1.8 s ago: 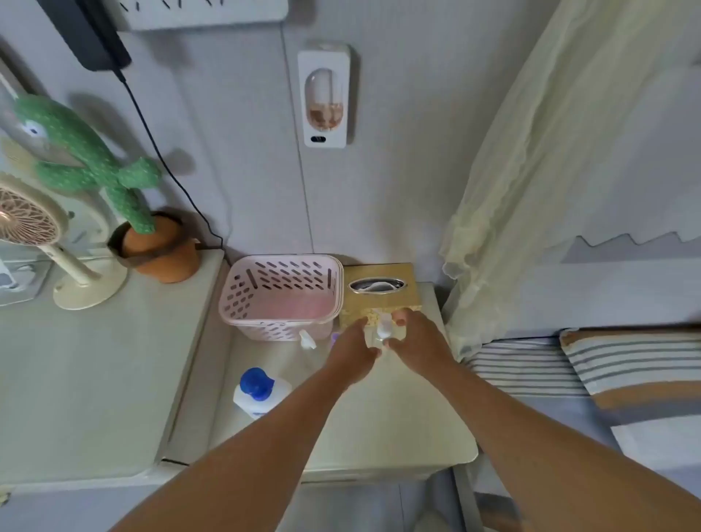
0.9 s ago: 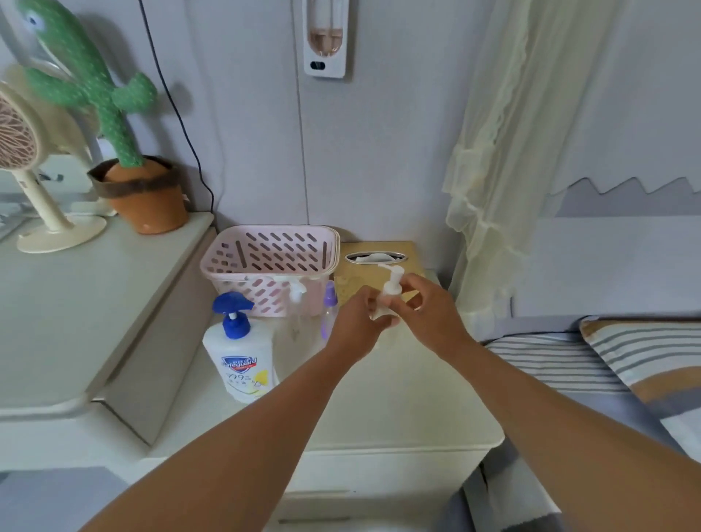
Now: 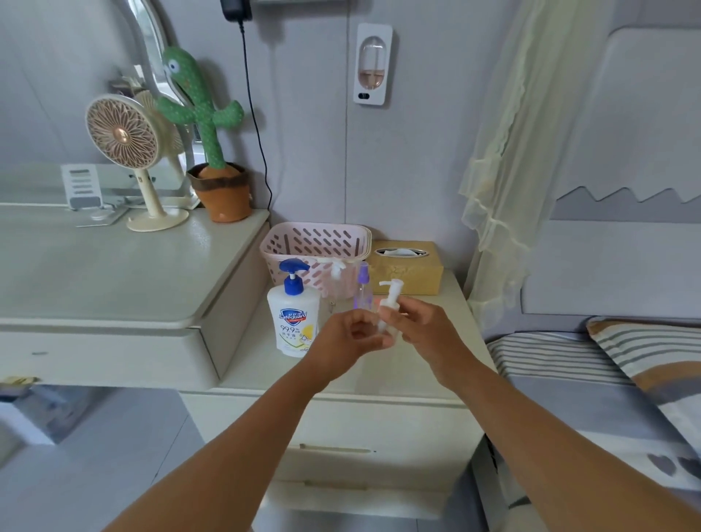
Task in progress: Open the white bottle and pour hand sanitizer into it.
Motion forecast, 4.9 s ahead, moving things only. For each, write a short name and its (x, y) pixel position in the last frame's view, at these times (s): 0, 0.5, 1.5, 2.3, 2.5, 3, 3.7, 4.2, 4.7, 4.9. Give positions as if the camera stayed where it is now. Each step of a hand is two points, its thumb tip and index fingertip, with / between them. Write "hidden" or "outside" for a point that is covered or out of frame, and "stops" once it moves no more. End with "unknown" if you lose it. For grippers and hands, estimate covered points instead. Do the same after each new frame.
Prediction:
small clear plastic bottle: (370, 335) (352, 347) (349, 350) (354, 352) (353, 355) (353, 339) (358, 316) (357, 314) (357, 312) (356, 304)
white pump head with tube: (391, 297) (376, 304) (377, 304) (383, 307) (388, 302) (422, 257) (429, 295) (396, 325) (383, 340) (383, 340)
left hand: (392, 340)/(384, 328) (380, 347)/(366, 335) (381, 348)/(362, 334) (382, 351)/(363, 336) (378, 357)/(362, 340) (369, 349)/(355, 333) (373, 323)/(357, 313) (373, 318)/(358, 305) (372, 320)/(355, 309) (373, 309)/(353, 300)
right hand: (378, 307)/(376, 305) (364, 312)/(372, 296) (358, 312)/(371, 291) (363, 318)/(375, 293) (373, 312)/(374, 296) (408, 265)/(409, 248) (413, 300)/(418, 290) (395, 334)/(390, 326) (399, 331)/(393, 313) (369, 340)/(380, 307)

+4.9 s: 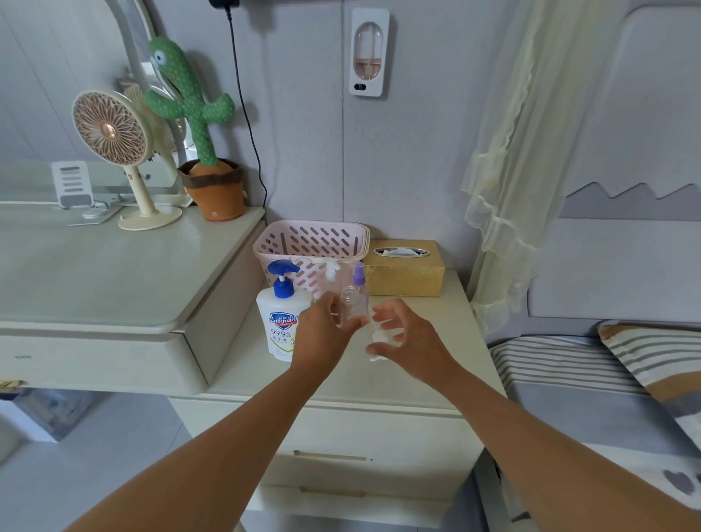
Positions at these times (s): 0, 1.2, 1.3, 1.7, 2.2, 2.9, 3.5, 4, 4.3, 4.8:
small clear plastic bottle: (348, 308) (343, 300) (346, 298) (353, 296) (353, 294) (350, 300) (346, 307) (344, 310) stops
white sanitizer bottle with blue pump: (282, 320) (295, 327) (298, 328) (308, 329) (308, 330) (304, 334) (300, 336) (297, 340) stops
left hand: (366, 313)/(346, 304) (282, 267)/(296, 257) (288, 268)/(299, 257) (300, 258)/(308, 256) (321, 236)/(309, 217) (317, 257)/(315, 228) (315, 257)/(308, 241) (315, 257)/(305, 238) (320, 245)/(301, 227) (316, 248)/(302, 227)
right hand: (362, 346)/(374, 311) (352, 313)/(359, 290) (354, 310)/(362, 287) (362, 310)/(367, 286) (362, 306)/(366, 283) (357, 313)/(359, 288) (352, 320)/(353, 295) (349, 324)/(349, 298) (347, 316)/(350, 292) (344, 318)/(347, 293)

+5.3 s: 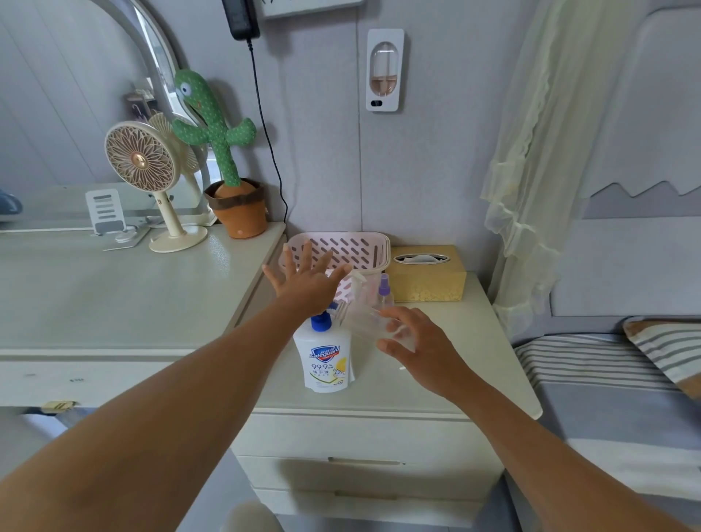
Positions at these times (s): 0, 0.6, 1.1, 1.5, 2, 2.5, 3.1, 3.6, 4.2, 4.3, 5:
right hand: (378, 338)/(378, 312) (379, 338)/(380, 313) (378, 335)/(379, 310) (376, 335)/(376, 310) (373, 329)/(374, 305) (370, 329)/(370, 303) (369, 332)/(369, 307) (365, 332)/(367, 307) (364, 334)/(366, 310) (365, 332)/(367, 307) (362, 341)/(364, 317)

